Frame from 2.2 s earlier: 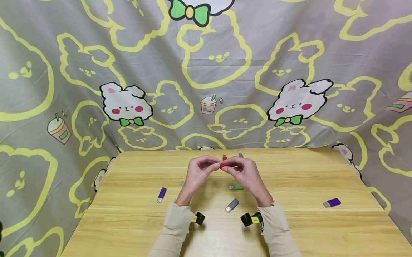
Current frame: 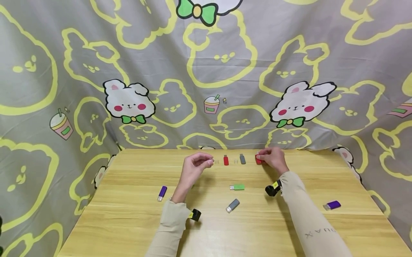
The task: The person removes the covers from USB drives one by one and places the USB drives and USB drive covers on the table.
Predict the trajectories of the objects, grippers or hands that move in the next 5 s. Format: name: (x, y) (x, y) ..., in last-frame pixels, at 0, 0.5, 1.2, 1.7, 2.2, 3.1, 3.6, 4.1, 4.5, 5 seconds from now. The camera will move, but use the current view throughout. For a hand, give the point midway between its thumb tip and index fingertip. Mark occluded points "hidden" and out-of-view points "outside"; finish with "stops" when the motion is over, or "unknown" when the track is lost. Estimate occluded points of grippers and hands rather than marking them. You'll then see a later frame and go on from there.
clear USB cap: (212, 161) (211, 161) (213, 162) (216, 162) (228, 161) (253, 162) stops
left hand: (213, 161) (212, 161) (214, 162) (216, 163) (229, 162) (254, 161) (255, 162) (256, 161) (255, 156) (235, 159)
right hand: (259, 156) (260, 158) (260, 159) (263, 166) (271, 166) (297, 168) (299, 168) (298, 168) (298, 168) (294, 168)

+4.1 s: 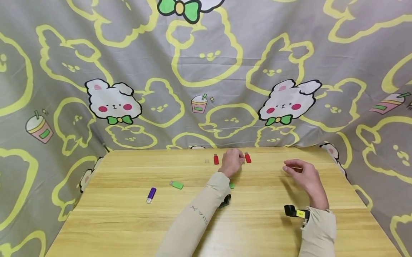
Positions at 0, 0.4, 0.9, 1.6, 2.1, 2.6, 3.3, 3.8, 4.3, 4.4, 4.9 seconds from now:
purple USB drive: (320, 201) (320, 201) (320, 201) (320, 201) (320, 201) (320, 201) (316, 202) (314, 198) (294, 184) (289, 182) (262, 174)
clear USB cap: (313, 203) (313, 203) (313, 203) (313, 203) (313, 203) (313, 203) (311, 201) (309, 196) (290, 182) (286, 180) (258, 171)
left hand: (246, 160) (244, 154) (223, 158) (193, 157) (188, 157) (188, 156) (188, 157) (189, 157) (192, 158) (193, 159) (195, 159)
right hand: (286, 166) (285, 165) (282, 165) (278, 168) (299, 183) (312, 203) (317, 205) (314, 200) (295, 185) (290, 183) (263, 174)

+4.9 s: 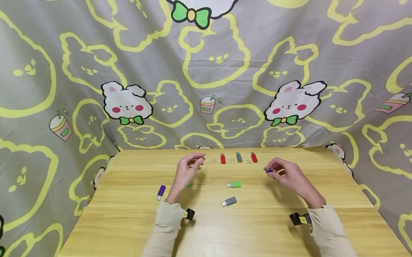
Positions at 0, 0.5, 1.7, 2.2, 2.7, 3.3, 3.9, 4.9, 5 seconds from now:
purple USB drive: (269, 171) (252, 164) (222, 161) (218, 162) (218, 164) (218, 165) (219, 166) stops
clear USB cap: (265, 168) (248, 163) (219, 160) (215, 161) (215, 162) (215, 163) (216, 164) (203, 159) (201, 159)
left hand: (204, 158) (205, 158) (211, 159) (216, 162) (216, 162) (216, 163) (217, 163) (203, 159) (201, 160)
right hand: (269, 173) (251, 166) (221, 163) (219, 164) (218, 166) (218, 167) (219, 168) stops

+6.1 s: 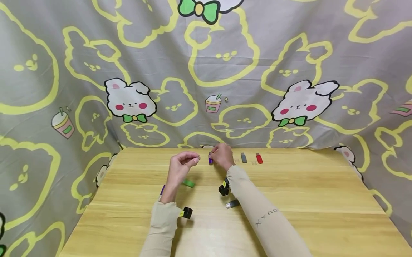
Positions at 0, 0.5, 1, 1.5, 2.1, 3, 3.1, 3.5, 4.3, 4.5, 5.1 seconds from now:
clear USB cap: (198, 157) (198, 158) (198, 158) (199, 160) (201, 162) (206, 161) (206, 160) (206, 161) hidden hidden hidden
left hand: (199, 158) (198, 158) (198, 159) (199, 160) (201, 162) (205, 161) (205, 161) (205, 161) (210, 164) (210, 163) (213, 166)
right hand: (211, 156) (214, 157) (213, 155) (223, 154) (238, 168) (249, 174) (251, 174) (251, 173) (242, 177) (240, 181) (239, 188)

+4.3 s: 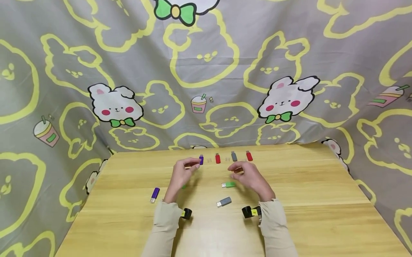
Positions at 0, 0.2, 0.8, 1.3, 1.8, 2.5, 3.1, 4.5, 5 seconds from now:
green USB drive: (230, 184) (230, 184) (227, 184) (228, 182) (221, 170) (218, 171) stops
clear USB cap: (223, 185) (223, 185) (223, 185) (223, 181) (218, 168) (215, 168) (214, 169) stops
left hand: (199, 164) (198, 163) (202, 166) (203, 166) (208, 166) (215, 169) stops
right hand: (230, 175) (229, 180) (229, 186) (229, 184) (224, 173) (218, 172) (218, 173) (220, 175) (221, 176)

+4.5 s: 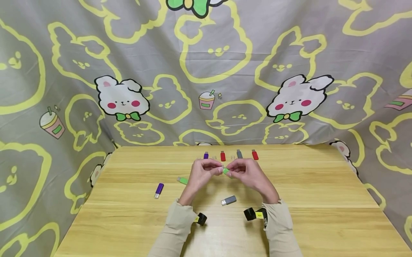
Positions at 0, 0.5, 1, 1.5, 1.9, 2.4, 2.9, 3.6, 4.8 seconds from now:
green USB drive: (226, 171) (226, 172) (229, 173) (243, 163) (259, 165) (259, 169) stops
clear USB cap: (222, 169) (222, 170) (214, 165) (195, 157) (199, 158) (203, 160) (211, 165) (228, 169) (253, 170)
left hand: (223, 169) (223, 169) (214, 164) (195, 155) (199, 157) (203, 160) (211, 164) (229, 170) (255, 170)
right hand: (227, 173) (228, 175) (231, 176) (245, 163) (261, 163) (262, 167) (262, 169) (270, 164) (280, 159)

